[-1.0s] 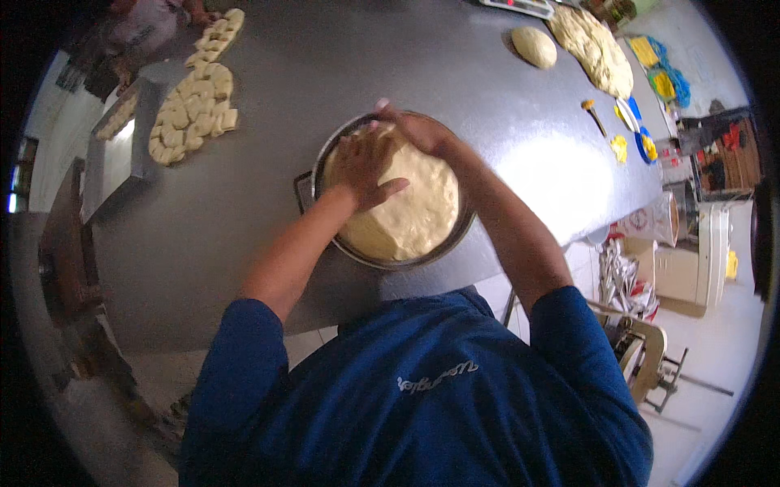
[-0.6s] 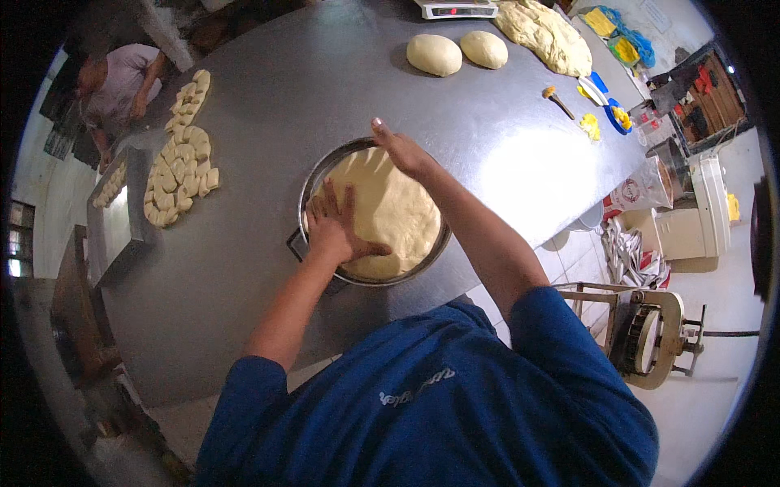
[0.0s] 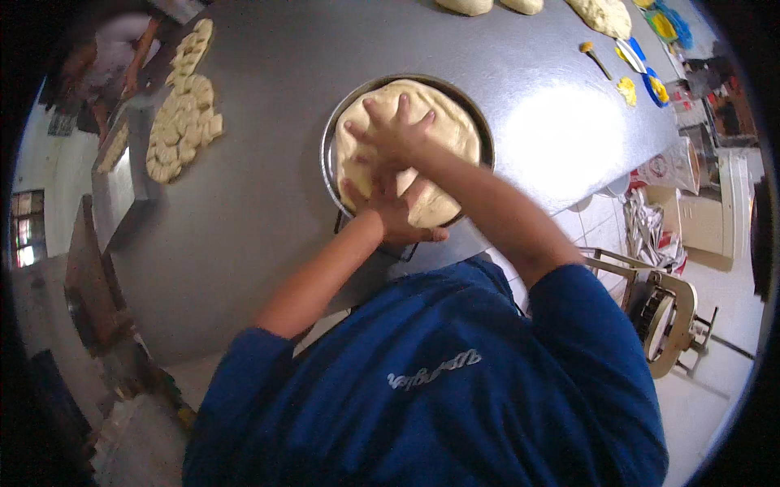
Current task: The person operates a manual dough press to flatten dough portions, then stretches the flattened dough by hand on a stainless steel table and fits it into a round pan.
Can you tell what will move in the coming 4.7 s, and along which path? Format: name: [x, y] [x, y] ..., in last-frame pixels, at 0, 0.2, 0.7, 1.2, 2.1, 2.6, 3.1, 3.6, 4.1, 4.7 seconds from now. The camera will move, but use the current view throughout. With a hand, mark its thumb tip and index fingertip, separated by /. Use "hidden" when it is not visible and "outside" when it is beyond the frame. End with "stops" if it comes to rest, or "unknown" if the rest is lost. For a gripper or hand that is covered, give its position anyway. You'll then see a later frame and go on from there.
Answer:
round metal pan: [407, 156] [404, 158] [405, 156] [407, 168] [405, 158] [406, 159] [407, 169] [401, 164] [396, 166] [416, 171]
flattened round dough: [407, 155] [404, 159] [404, 158] [404, 170] [404, 157] [406, 158] [410, 173] [396, 170] [391, 173] [415, 171]
left hand: [438, 240]/[420, 174] [449, 243]/[427, 176] [454, 244]/[432, 179] [399, 217]/[362, 163] [472, 263]/[470, 197] [460, 267]/[471, 197] [339, 200]/[325, 178] [321, 169]/[321, 162] [322, 167]/[325, 162] [348, 192]/[344, 190]
right hand: [359, 160]/[354, 134] [356, 181]/[345, 147] [347, 188]/[343, 166] [365, 126]/[368, 120] [399, 161]/[421, 127] [357, 153]/[364, 114] [393, 152]/[372, 128] [409, 236]/[379, 225] [347, 209]/[335, 186] [382, 99]/[384, 97]

